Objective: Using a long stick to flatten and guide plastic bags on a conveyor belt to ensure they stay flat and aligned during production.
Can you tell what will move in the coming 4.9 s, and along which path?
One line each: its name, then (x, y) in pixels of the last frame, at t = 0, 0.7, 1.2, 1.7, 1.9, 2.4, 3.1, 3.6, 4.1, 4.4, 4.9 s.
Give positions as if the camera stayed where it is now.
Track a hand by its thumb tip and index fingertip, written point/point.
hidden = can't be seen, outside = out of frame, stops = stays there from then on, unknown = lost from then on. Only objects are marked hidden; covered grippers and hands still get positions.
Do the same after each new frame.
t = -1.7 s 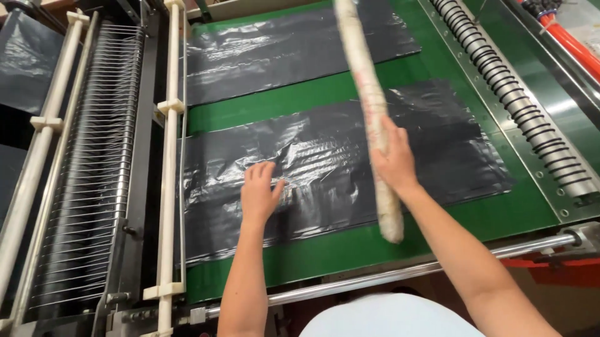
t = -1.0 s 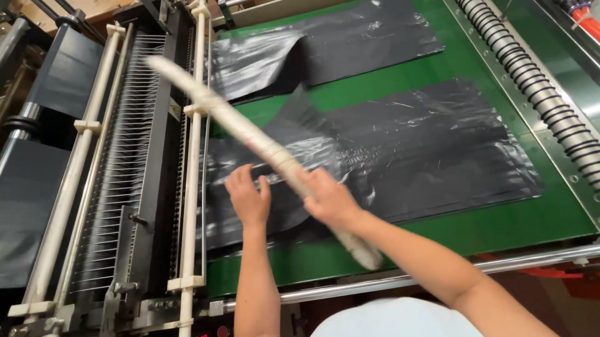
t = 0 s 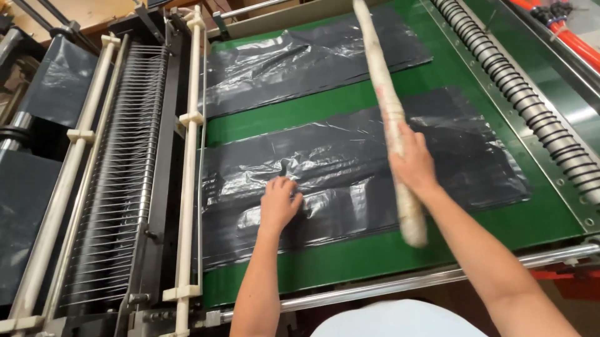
long white wrapped stick: (390, 105) (255, 154) (428, 110) (375, 101) (294, 119) (269, 146) (396, 112) (263, 136) (268, 154) (332, 121) (324, 112)
left hand: (300, 196)/(294, 188) (257, 184)/(248, 177) (310, 205)/(298, 191) (278, 184)/(269, 172) (250, 180)/(237, 171) (258, 187)/(241, 176) (317, 210)/(307, 192) (249, 180)/(237, 169) (242, 185)/(235, 174) (262, 185)/(256, 175) (269, 187)/(270, 182)
right hand: (396, 155)/(399, 125) (297, 210)/(292, 177) (423, 156)/(430, 128) (379, 152)/(383, 122) (321, 179)/(316, 146) (316, 200)/(308, 173) (409, 161)/(409, 132) (308, 203)/(299, 172) (306, 206)/(294, 176) (356, 184)/(355, 152) (360, 186)/(357, 152)

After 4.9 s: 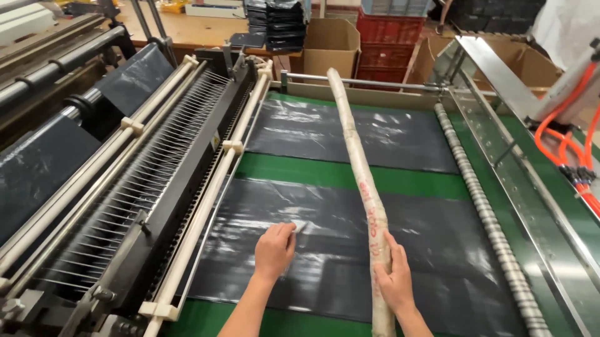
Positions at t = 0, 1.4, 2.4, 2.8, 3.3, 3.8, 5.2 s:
long white wrapped stick: (366, 185) (268, 202) (437, 213) (424, 210) (270, 191) (315, 202) (238, 209)
left hand: (291, 233)/(294, 229) (259, 227)/(261, 214) (326, 282)/(323, 267) (324, 271)/(323, 257) (257, 218)/(251, 204) (287, 227)/(281, 215) (255, 223)/(246, 211)
right hand: (379, 266)/(385, 232) (297, 267)/(294, 233) (435, 259)/(442, 236) (420, 247)/(430, 223) (304, 272)/(301, 238) (331, 261)/(335, 241) (282, 285)/(273, 248)

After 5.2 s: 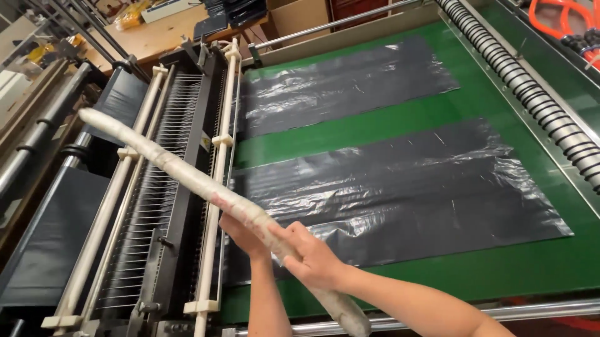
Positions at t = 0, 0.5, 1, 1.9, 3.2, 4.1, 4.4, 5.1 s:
long white wrapped stick: (225, 200) (417, 147) (441, 139) (295, 165) (289, 139) (444, 140) (446, 132) (218, 202)
left hand: (256, 206)/(244, 198) (319, 215)/(308, 202) (332, 222)/(323, 207) (274, 201)/(273, 197) (264, 198)/(254, 188) (325, 225)/(316, 208) (325, 224)/(315, 207) (265, 208)/(252, 198)
right hand: (289, 256)/(271, 225) (423, 190)/(427, 170) (440, 174)/(448, 146) (331, 220)/(325, 196) (345, 218)/(335, 184) (454, 183)/(455, 157) (459, 166)/(463, 143) (316, 255)/(292, 235)

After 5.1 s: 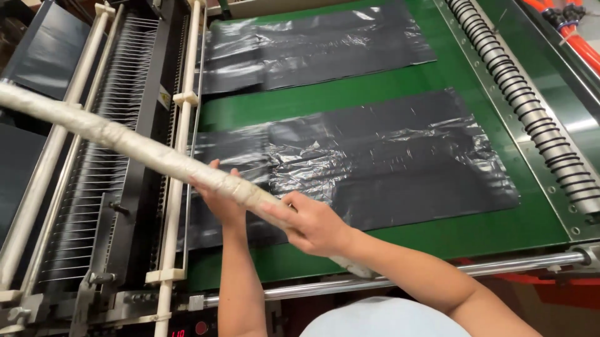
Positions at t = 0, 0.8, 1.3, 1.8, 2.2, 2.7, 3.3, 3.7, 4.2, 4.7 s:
long white wrapped stick: (183, 168) (412, 115) (285, 130) (238, 151) (419, 113) (404, 107) (186, 153) (361, 116) (422, 113) (287, 123)
left hand: (236, 176)/(221, 166) (301, 198)/(290, 179) (256, 169)/(245, 157) (249, 181)/(235, 167) (296, 188)/(283, 169) (280, 175)/(271, 162) (228, 174)/(215, 166) (278, 181)/(262, 167) (299, 193)/(285, 176) (239, 167)/(228, 160)
right hand: (291, 225)/(266, 205) (417, 156)/(423, 129) (328, 190)/(320, 155) (301, 207)/(288, 181) (424, 162)/(427, 138) (405, 154)/(413, 121) (275, 220)/(254, 195) (382, 171)/(382, 149) (426, 160)/(431, 132) (324, 193)/(318, 158)

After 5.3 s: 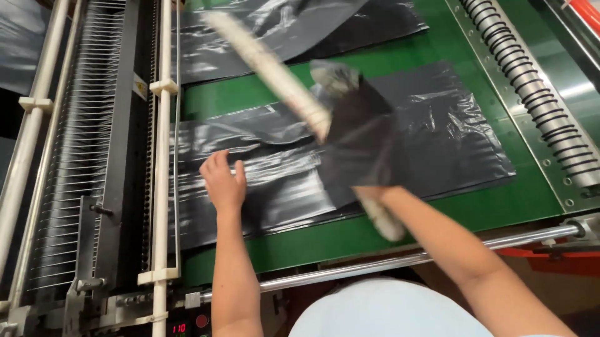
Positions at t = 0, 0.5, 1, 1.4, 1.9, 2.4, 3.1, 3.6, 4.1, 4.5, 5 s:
long white wrapped stick: (307, 110) (407, 90) (299, 100) (198, 154) (395, 84) (395, 84) (190, 152) (338, 93) (328, 89) (328, 92) (267, 105)
left hand: (239, 165)/(227, 155) (290, 183)/(279, 163) (239, 158)/(227, 145) (206, 165)/(195, 162) (291, 182)/(279, 158) (287, 171)/(272, 152) (207, 163)/(192, 153) (245, 160)/(243, 151) (243, 160)/(243, 156) (234, 161)/(236, 153) (235, 157)/(229, 147)
right hand: (341, 165)/(331, 139) (417, 137)/(418, 109) (338, 169)/(332, 134) (282, 212)/(260, 186) (404, 137)/(406, 120) (398, 130)/(401, 100) (281, 212)/(255, 187) (359, 154)/(357, 120) (360, 154)/(356, 120) (359, 154)/(355, 122) (315, 177)/(306, 142)

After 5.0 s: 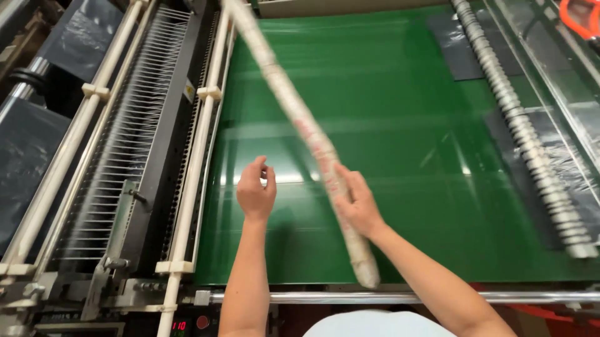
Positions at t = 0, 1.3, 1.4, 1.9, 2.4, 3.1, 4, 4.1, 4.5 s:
long white wrapped stick: (306, 125) (437, 123) (435, 134) (425, 122) (229, 129) (437, 130) (256, 128) (222, 140) (303, 136)
left hand: (267, 168)/(264, 159) (315, 204)/(312, 198) (318, 203)/(315, 199) (331, 223)/(325, 219) (244, 171)/(239, 157) (307, 192)/(297, 174) (248, 165)/(244, 156) (236, 167)/(230, 159) (274, 174)/(267, 164)
right hand: (340, 200)/(336, 165) (439, 180)/(443, 155) (436, 182)/(440, 160) (429, 175)/(435, 148) (300, 217)/(289, 187) (433, 179)/(441, 154) (315, 212)/(305, 182) (298, 223)/(284, 195) (345, 199)/(340, 174)

